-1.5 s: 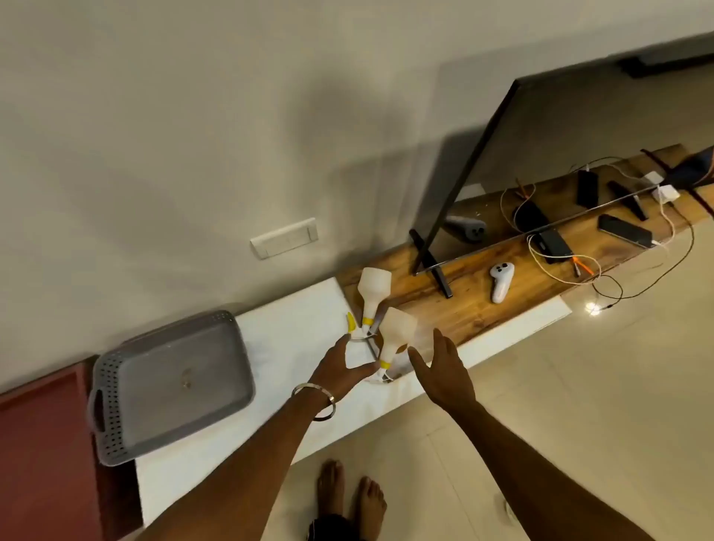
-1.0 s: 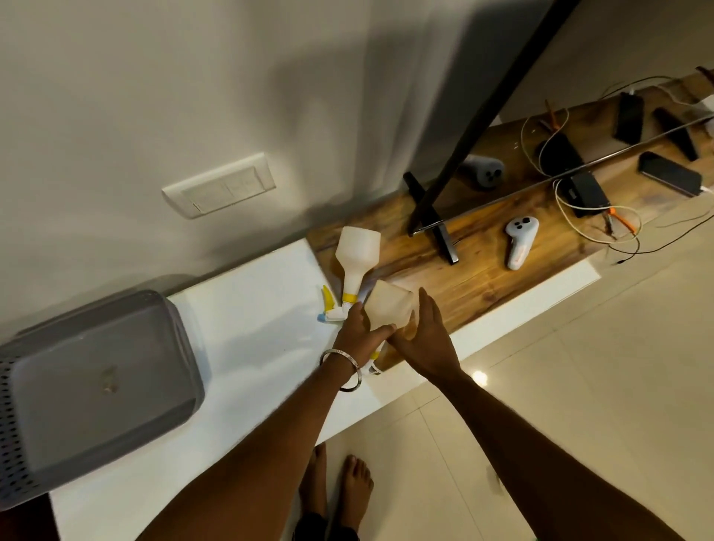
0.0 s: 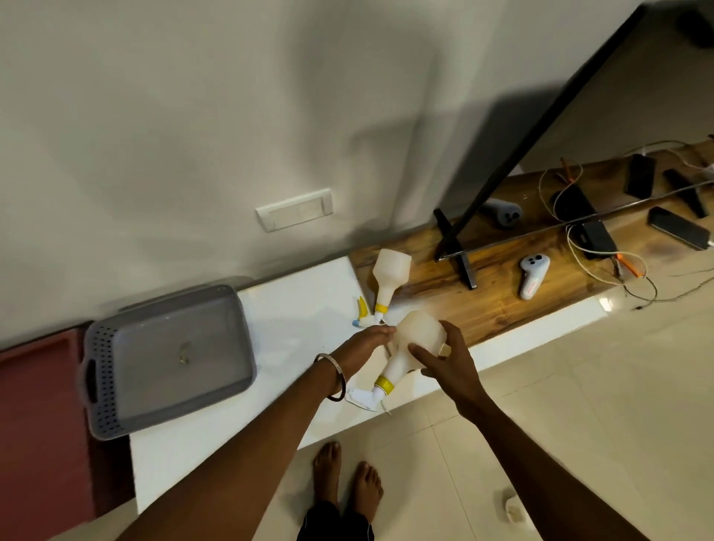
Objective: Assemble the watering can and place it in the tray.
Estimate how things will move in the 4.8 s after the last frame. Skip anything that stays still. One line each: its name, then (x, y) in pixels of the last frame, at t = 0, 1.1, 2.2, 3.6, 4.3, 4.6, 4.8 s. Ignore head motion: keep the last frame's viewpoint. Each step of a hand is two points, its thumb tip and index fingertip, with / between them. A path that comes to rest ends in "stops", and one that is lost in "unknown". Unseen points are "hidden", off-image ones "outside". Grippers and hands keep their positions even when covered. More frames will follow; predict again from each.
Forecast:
spray bottle with white head and yellow collar: (409, 346) (81, 394) (121, 406) stops
left hand: (387, 334)/(397, 328) (52, 394)/(62, 373) (91, 411)/(103, 406) (105, 477)/(75, 451) (300, 369)/(272, 333) (357, 298)/(334, 273) (377, 274)/(354, 258)
right hand: (411, 347)/(435, 322) (78, 377)/(95, 376) (122, 400)/(134, 400) (156, 418)/(186, 383) (367, 346)/(385, 316) (394, 295)/(411, 274) (387, 282)/(404, 258)

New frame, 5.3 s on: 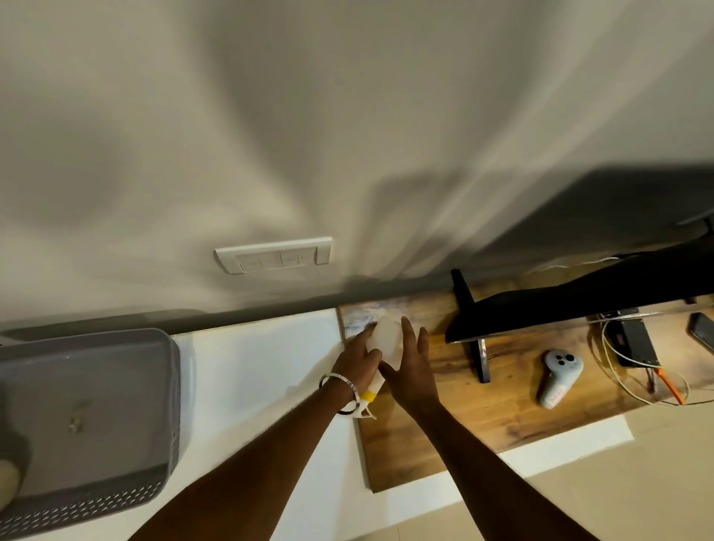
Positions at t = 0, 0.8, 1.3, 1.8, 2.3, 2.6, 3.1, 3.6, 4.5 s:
spray bottle with yellow trigger and blue tip: (384, 348) (327, 399) (162, 417) outside outside outside outside outside outside
left hand: (377, 348)/(374, 323) (273, 415)/(300, 386) (53, 438)/(89, 406) outside outside outside outside outside outside
right hand: (374, 361)/(403, 321) (334, 415)/(350, 365) (117, 453)/(174, 390) outside outside outside/(12, 389) outside/(30, 385) outside/(28, 370) outside

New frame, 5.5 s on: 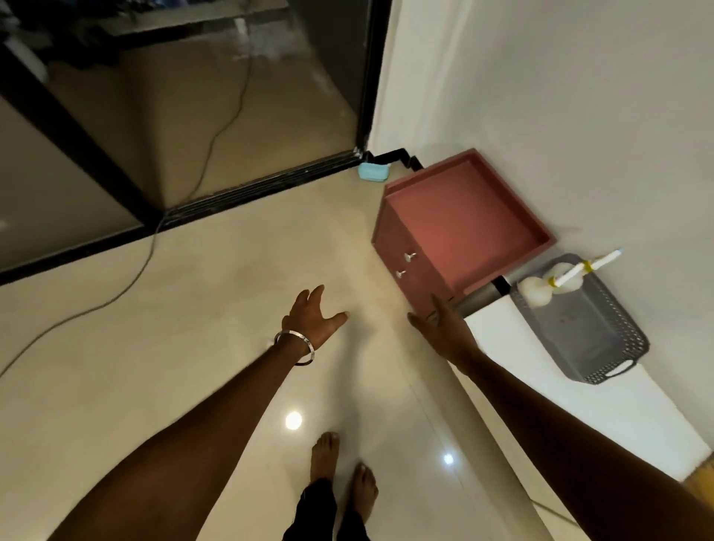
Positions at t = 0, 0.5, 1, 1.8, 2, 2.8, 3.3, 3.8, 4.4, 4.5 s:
spray bottle with blue head and pink trigger: hidden (274, 360) (274, 360) (272, 356) (272, 355) (265, 326) (301, 309) (442, 313) (613, 304) (620, 305)
left hand: (348, 312)/(320, 285) (219, 351)/(188, 338) (215, 343)/(200, 336) (264, 346)/(264, 348) (260, 348)/(265, 350) (256, 322)/(259, 318) (292, 303)/(298, 290) (439, 300)/(440, 296) (619, 286)/(595, 285) (626, 289)/(602, 283)
right hand: (408, 313)/(433, 292) (278, 343)/(299, 309) (237, 349)/(253, 321) (265, 363)/(274, 337) (265, 360)/(278, 338) (265, 316)/(271, 317) (309, 302)/(310, 302) (466, 311)/(454, 317) (639, 309)/(631, 303) (640, 308)/(639, 303)

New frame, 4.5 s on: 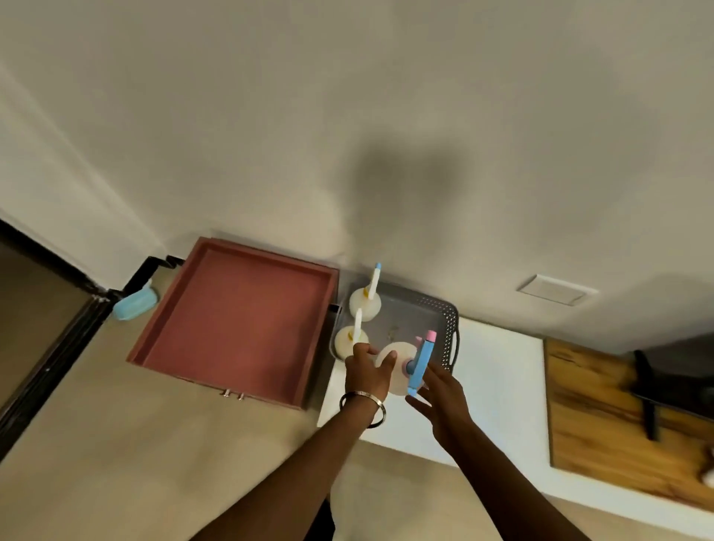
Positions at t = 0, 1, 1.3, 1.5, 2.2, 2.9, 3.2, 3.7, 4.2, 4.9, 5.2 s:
spray bottle with blue head and pink trigger: (403, 367) (390, 356) (388, 356) stops
left hand: (395, 352)/(377, 352) (383, 351)/(379, 353) (381, 350)/(380, 357) (383, 349)/(381, 357) (382, 350)/(376, 355) (391, 359)/(378, 345) (370, 383)/(349, 371) (293, 501)/(262, 485) outside outside outside
right hand: (416, 365)/(412, 359) (398, 353)/(398, 352) (396, 352)/(398, 353) (396, 353)/(399, 354) (392, 351)/(396, 349) (399, 352)/(412, 347) (386, 376)/(398, 362) (330, 482)/(346, 440) outside outside outside

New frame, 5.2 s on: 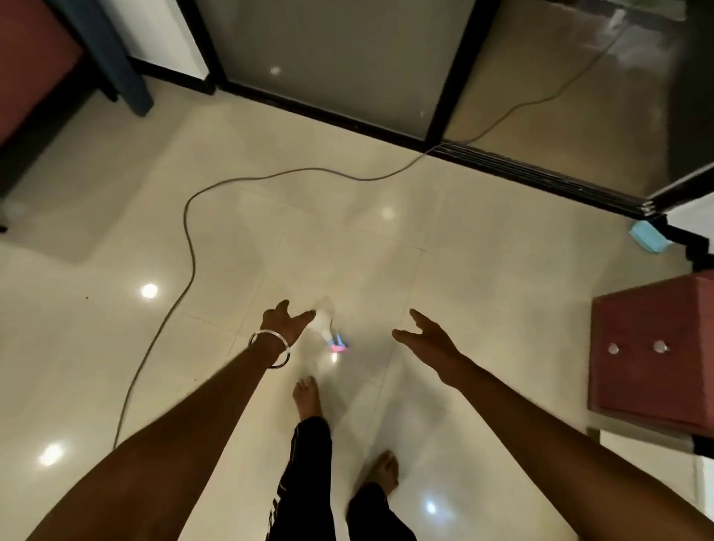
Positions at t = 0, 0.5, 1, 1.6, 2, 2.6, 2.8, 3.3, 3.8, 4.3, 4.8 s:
spray bottle with pink head and blue trigger: (326, 328) (326, 328) (328, 334) (326, 336) (325, 321) (339, 302) (357, 306) (429, 340) (595, 418) outside outside
left hand: (314, 310)/(286, 302) (291, 293)/(277, 294) (314, 308)/(297, 307) (317, 306)/(306, 310) (305, 288)/(316, 301) (322, 271)/(324, 279) (343, 283)/(344, 282) (435, 324)/(431, 326) (642, 409)/(621, 412) outside outside
right hand: (393, 330)/(411, 308) (325, 298)/(339, 285) (320, 322)/(332, 307) (318, 319)/(323, 309) (322, 299)/(319, 300) (334, 279)/(335, 281) (361, 285)/(355, 285) (453, 337)/(443, 332) (660, 438)/(642, 429) outside outside

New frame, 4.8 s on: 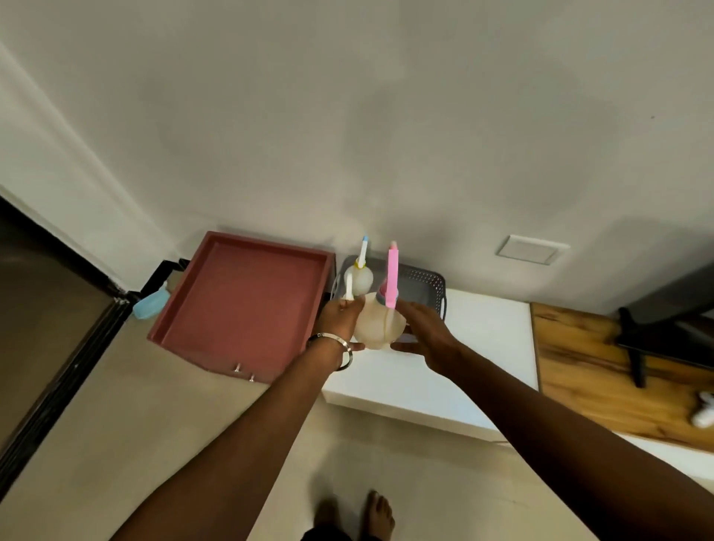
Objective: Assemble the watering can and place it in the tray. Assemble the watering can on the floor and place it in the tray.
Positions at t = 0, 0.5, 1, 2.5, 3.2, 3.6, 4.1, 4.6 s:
spray bottle with pink head and blue trigger: (379, 316) (402, 230) (401, 267) (390, 281) stops
left hand: (365, 295)/(364, 306) (390, 209)/(391, 216) (386, 253)/(386, 258) (379, 272)/(379, 278) (379, 270)/(380, 274) (381, 261)/(379, 257) (401, 270)/(389, 261) (437, 378)/(419, 356)
right hand: (392, 298)/(387, 309) (414, 211)/(410, 226) (410, 255)/(407, 262) (397, 278)/(395, 276) (404, 275)/(408, 277) (413, 266)/(421, 267) (458, 312)/(462, 306) (510, 454)/(529, 440)

